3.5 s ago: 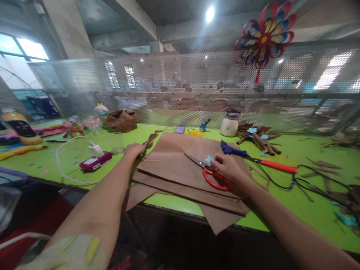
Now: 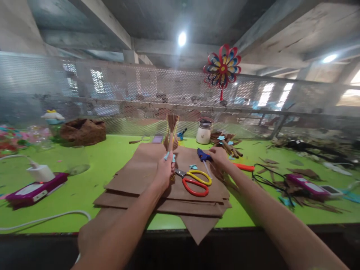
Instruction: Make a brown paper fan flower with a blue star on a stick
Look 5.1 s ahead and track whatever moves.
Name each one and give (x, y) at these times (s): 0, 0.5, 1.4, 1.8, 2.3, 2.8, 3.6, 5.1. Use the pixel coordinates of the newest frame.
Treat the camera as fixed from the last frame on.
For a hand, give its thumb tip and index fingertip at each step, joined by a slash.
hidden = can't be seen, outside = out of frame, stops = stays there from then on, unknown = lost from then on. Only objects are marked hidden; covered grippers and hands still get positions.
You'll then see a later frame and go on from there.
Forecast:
pleated brown paper fan flower on a stick: (171, 138) (170, 141) (178, 137) (181, 137) stops
light blue paper star: (170, 157) (171, 160) (178, 161) (181, 163) stops
blue hot glue gun: (204, 156) (203, 155) (202, 151) (201, 152) (201, 152) (202, 152) (201, 153) (213, 145)
left hand: (174, 152)/(175, 159) (174, 154)/(174, 161) (181, 156)/(180, 161) stops
right hand: (209, 154)/(208, 154) (207, 159)/(206, 155) (206, 156)/(201, 163) (203, 157)/(201, 166) (203, 157)/(203, 167) (203, 156)/(205, 167) (203, 157)/(207, 168) (212, 151)/(209, 155)

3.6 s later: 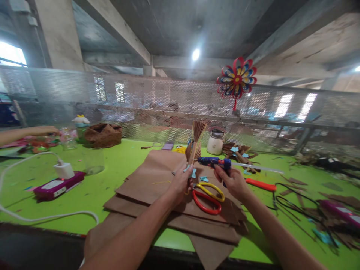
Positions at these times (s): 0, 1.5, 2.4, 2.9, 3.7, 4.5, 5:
pleated brown paper fan flower on a stick: (195, 146) (193, 147) (197, 148) (198, 148) (198, 149) (191, 147) (181, 146)
light blue paper star: (193, 173) (192, 171) (194, 175) (195, 175) (193, 174) (188, 171) (186, 168)
blue hot glue gun: (215, 163) (227, 156) (215, 164) (216, 163) (216, 163) (220, 162) (213, 161)
left hand: (194, 166)/(194, 172) (192, 164)/(194, 170) (194, 166)/(196, 173) (196, 168)/(195, 174) (194, 167)/(197, 173) (189, 164)/(192, 169) (185, 161)/(187, 167)
right hand: (216, 168)/(221, 181) (226, 162)/(222, 166) (217, 168)/(212, 176) (218, 167)/(213, 175) (219, 167)/(213, 175) (222, 166)/(216, 171) (214, 168)/(212, 163)

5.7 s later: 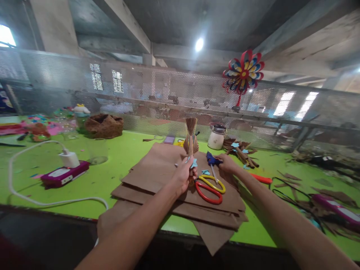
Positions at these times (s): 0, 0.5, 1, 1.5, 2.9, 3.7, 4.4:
pleated brown paper fan flower on a stick: (191, 140) (199, 139) (194, 139) (197, 138) (212, 143) stops
light blue paper star: (194, 164) (200, 165) (204, 161) (203, 163) (206, 158) stops
left hand: (194, 157)/(195, 162) (200, 159)/(200, 165) (200, 162)/(198, 164) (202, 164)/(197, 168) (205, 163)/(206, 169) stops
right hand: (221, 164)/(213, 160) (198, 167)/(198, 169) (207, 164)/(207, 167) (215, 159)/(210, 162) (212, 158)/(211, 161) stops

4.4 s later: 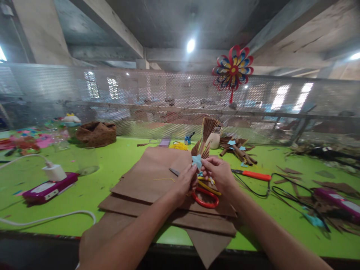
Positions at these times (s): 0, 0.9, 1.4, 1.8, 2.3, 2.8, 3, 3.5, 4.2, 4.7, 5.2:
right hand: (203, 160)/(203, 164) (202, 161)/(202, 164) (202, 160)/(202, 165) (202, 161)/(202, 165) (200, 162)/(205, 155) (202, 159)/(208, 150) (206, 158)/(210, 150) (200, 160)/(206, 149) (201, 162)/(208, 147) stops

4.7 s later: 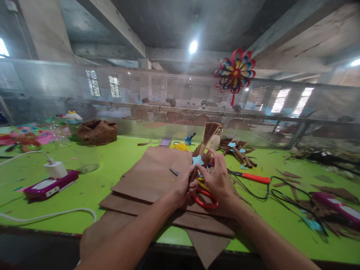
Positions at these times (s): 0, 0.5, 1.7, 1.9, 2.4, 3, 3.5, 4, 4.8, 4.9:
pleated brown paper fan flower on a stick: (205, 146) (205, 146) (182, 138) (182, 135) (200, 139) (195, 139) (187, 136) (187, 142) (182, 142) (183, 143)
light blue paper star: (197, 160) (197, 161) (183, 152) (183, 151) (195, 155) (191, 153) (186, 152) (186, 154) hidden hidden
blue hot glue gun: (213, 163) (213, 163) (213, 163) (213, 163) (213, 163) (213, 163) (211, 162) (210, 162) (213, 154) (217, 149)
left hand: (194, 166)/(197, 178) (195, 166)/(199, 178) (189, 162)/(189, 165) (188, 162)/(190, 162) (196, 168)/(200, 171) (194, 164)/(194, 168) (193, 164)/(185, 161) (186, 166)/(188, 164) (187, 160)/(188, 164) (187, 161)/(188, 165)
right hand: (200, 165)/(209, 148) (204, 162)/(211, 149) (267, 139)/(251, 145) (221, 156)/(224, 162) (211, 160)/(205, 155) (213, 157)/(213, 166) (214, 166)/(212, 170) (216, 165)/(215, 167) (214, 159)/(213, 156) (216, 156)/(215, 151)

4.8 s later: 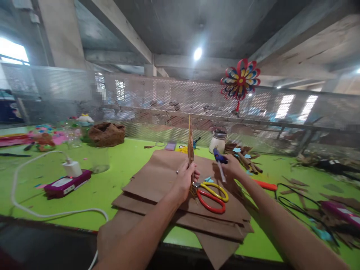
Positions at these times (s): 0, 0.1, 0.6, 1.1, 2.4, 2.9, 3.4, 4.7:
blue hot glue gun: (220, 157) (224, 153) (219, 162) (217, 166) stops
right hand: (220, 163)/(219, 160) (222, 159)/(221, 155) (225, 173)/(218, 174) (219, 176)/(216, 177) (216, 176)/(214, 179) (216, 176)/(215, 180) stops

